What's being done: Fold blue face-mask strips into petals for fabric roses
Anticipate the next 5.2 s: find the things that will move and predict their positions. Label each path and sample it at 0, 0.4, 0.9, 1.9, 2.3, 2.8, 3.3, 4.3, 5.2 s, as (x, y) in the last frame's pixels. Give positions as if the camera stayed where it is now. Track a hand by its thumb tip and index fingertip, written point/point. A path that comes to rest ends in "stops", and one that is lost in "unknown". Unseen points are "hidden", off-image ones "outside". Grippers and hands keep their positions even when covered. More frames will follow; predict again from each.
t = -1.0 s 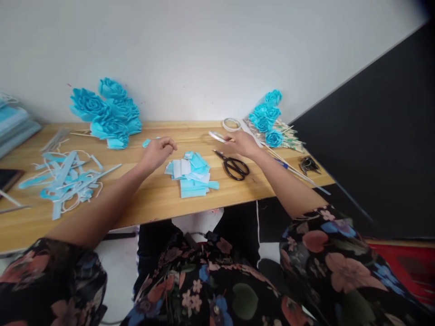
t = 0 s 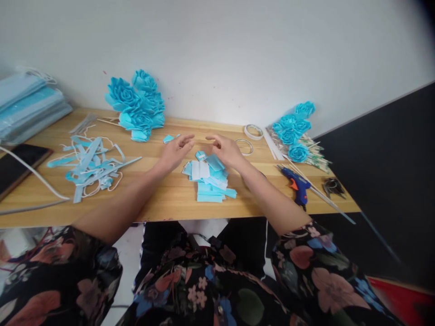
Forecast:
folded blue mask petal: (200, 155) (199, 147) (192, 143) (198, 147) (202, 152) (202, 154) (201, 152) (204, 152) (206, 149)
left hand: (194, 144)/(195, 137) (194, 141)/(195, 137) (195, 144)/(194, 148) (198, 145)/(198, 154) (205, 147)/(203, 159) (203, 151)/(203, 161) (202, 150)/(202, 159) (206, 152)/(200, 161) (203, 150)/(197, 156)
right hand: (210, 148)/(205, 140) (201, 142)/(197, 134) (235, 141)/(232, 143) (240, 152)/(236, 153) (211, 148)/(207, 148) (210, 151)/(206, 152) (209, 152)/(204, 152) (207, 153)/(204, 138) (212, 146)/(207, 137)

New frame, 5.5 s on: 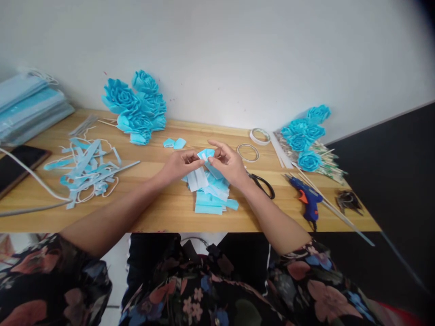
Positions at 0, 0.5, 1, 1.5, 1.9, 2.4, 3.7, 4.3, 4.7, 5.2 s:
black-handled scissors: (259, 183) (259, 183) (259, 183) (259, 183) (259, 183) (259, 183) (255, 187) (298, 192) (313, 203) (305, 203)
folded blue mask petal: (206, 156) (209, 162) (179, 146) (175, 143) stops
blue and white mask piece: (216, 172) (216, 172) (216, 172) (216, 172) (216, 171) (221, 163) (219, 197) stops
left hand: (205, 162)/(199, 167) (205, 167)/(200, 172) (170, 144)/(176, 141) (181, 150)/(181, 146) (196, 157)/(199, 156) (208, 166)/(209, 171) (213, 190)/(215, 189) (232, 162)/(232, 164) (241, 156)/(242, 157) (244, 150)/(237, 154)
right hand: (210, 160)/(207, 143) (208, 160)/(206, 146) (228, 143)/(224, 137) (251, 137)/(246, 129) (217, 163)/(215, 159) (220, 151)/(222, 155) (251, 176)/(252, 173) (300, 183)/(275, 170) (322, 192)/(279, 181) (294, 192)/(261, 185)

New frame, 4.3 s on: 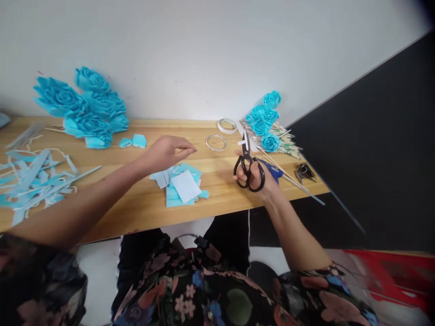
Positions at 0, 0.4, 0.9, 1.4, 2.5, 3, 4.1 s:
black-handled scissors: (248, 167) (260, 174) (247, 173) (209, 179) (206, 178) (196, 198) (199, 173)
thin white tape roll: (217, 142) (216, 141) (205, 131) (187, 143) (188, 147) (184, 140) (171, 134)
left hand: (194, 150)/(196, 153) (210, 145)/(211, 147) (198, 136)/(194, 142) (180, 151)/(180, 160) (180, 161)/(181, 164) (177, 148)/(177, 154) (171, 146)/(179, 140)
right hand: (252, 159)/(236, 153) (270, 164)/(239, 162) (245, 167)/(220, 167) (210, 172)/(191, 180) (204, 175)/(190, 181) (195, 211)/(179, 197) (219, 160)/(188, 170)

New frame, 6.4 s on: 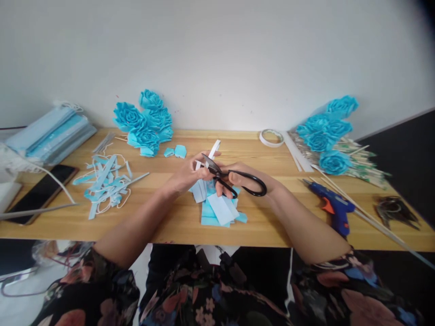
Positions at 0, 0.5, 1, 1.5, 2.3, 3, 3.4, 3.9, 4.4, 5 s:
thin white tape roll: (213, 151) (215, 151) (214, 150) (214, 150) (204, 145) (209, 146) (210, 145) (210, 145) (206, 145) (205, 145)
left hand: (208, 171)/(219, 159) (209, 172)/(220, 159) (209, 172)/(221, 158) (209, 168)/(220, 159) (201, 151)/(209, 154) (205, 157)/(213, 158) (208, 159)/(213, 165) (207, 158)/(211, 164) (203, 151)/(207, 155) (203, 152)/(210, 157)
right hand: (230, 176)/(214, 190) (231, 174)/(213, 189) (230, 172)/(208, 185) (229, 172)/(212, 184) (241, 177)/(207, 183) (232, 171)/(209, 179) (230, 171)/(209, 180) (226, 171)/(207, 180) (233, 184)/(207, 186) (236, 171)/(211, 178)

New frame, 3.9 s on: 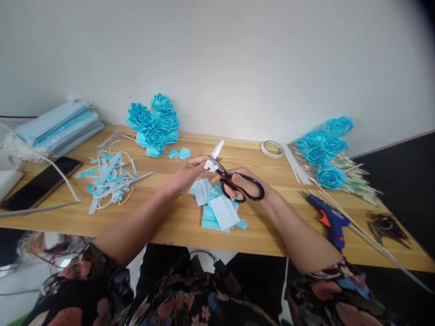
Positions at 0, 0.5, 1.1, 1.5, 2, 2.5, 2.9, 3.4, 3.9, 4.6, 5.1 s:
left hand: (213, 162)/(216, 168) (210, 155)/(213, 159) (211, 156)/(216, 161) (214, 160)/(219, 165) (210, 159)/(218, 161) (210, 156)/(214, 162) (206, 154)/(209, 161) (210, 158)/(216, 164) (216, 164)/(221, 170) (217, 167)/(218, 173) (216, 166)/(221, 170)
right hand: (232, 175)/(211, 183) (239, 188)/(210, 189) (241, 176)/(215, 181) (238, 177)/(216, 182) (237, 174)/(215, 180) (226, 187)/(210, 187) (242, 180)/(213, 183) (239, 178)/(213, 183) (239, 177)/(213, 182) (239, 174)/(214, 183) (237, 174)/(214, 182)

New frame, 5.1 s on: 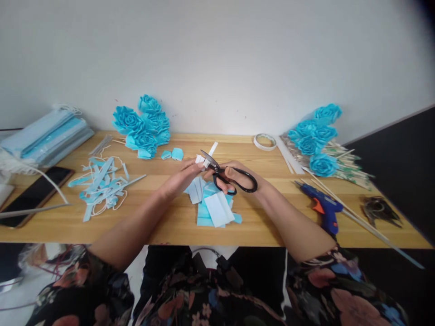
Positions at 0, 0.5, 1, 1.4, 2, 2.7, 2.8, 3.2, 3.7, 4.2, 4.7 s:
black-handled scissors: (224, 173) (233, 169) (249, 159) (310, 190) (271, 197) (260, 193) stops
thin white tape roll: (212, 151) (213, 148) (215, 153) (243, 160) (238, 159) stops
blue and white mask piece: (219, 209) (219, 209) (219, 209) (219, 209) (219, 209) (221, 212) (222, 212) (233, 156) (244, 142) (199, 153) (196, 152)
left hand: (205, 163)/(212, 167) (204, 162)/(208, 162) (214, 163)/(213, 166) (243, 167)/(245, 153) (203, 190)/(204, 179) (218, 214)/(224, 193) (218, 215)/(224, 193) (193, 158)/(197, 144) (189, 154)/(188, 143) (199, 150)/(201, 147) (194, 149)/(195, 147)
right hand: (225, 169)/(206, 179) (232, 164)/(211, 173) (243, 165)/(232, 142) (309, 175)/(300, 176) (270, 188)/(272, 194) (223, 204)/(234, 210) (224, 203)/(234, 209) (239, 151)/(242, 158) (248, 139)/(247, 143) (227, 160)/(223, 157) (262, 170)/(259, 168)

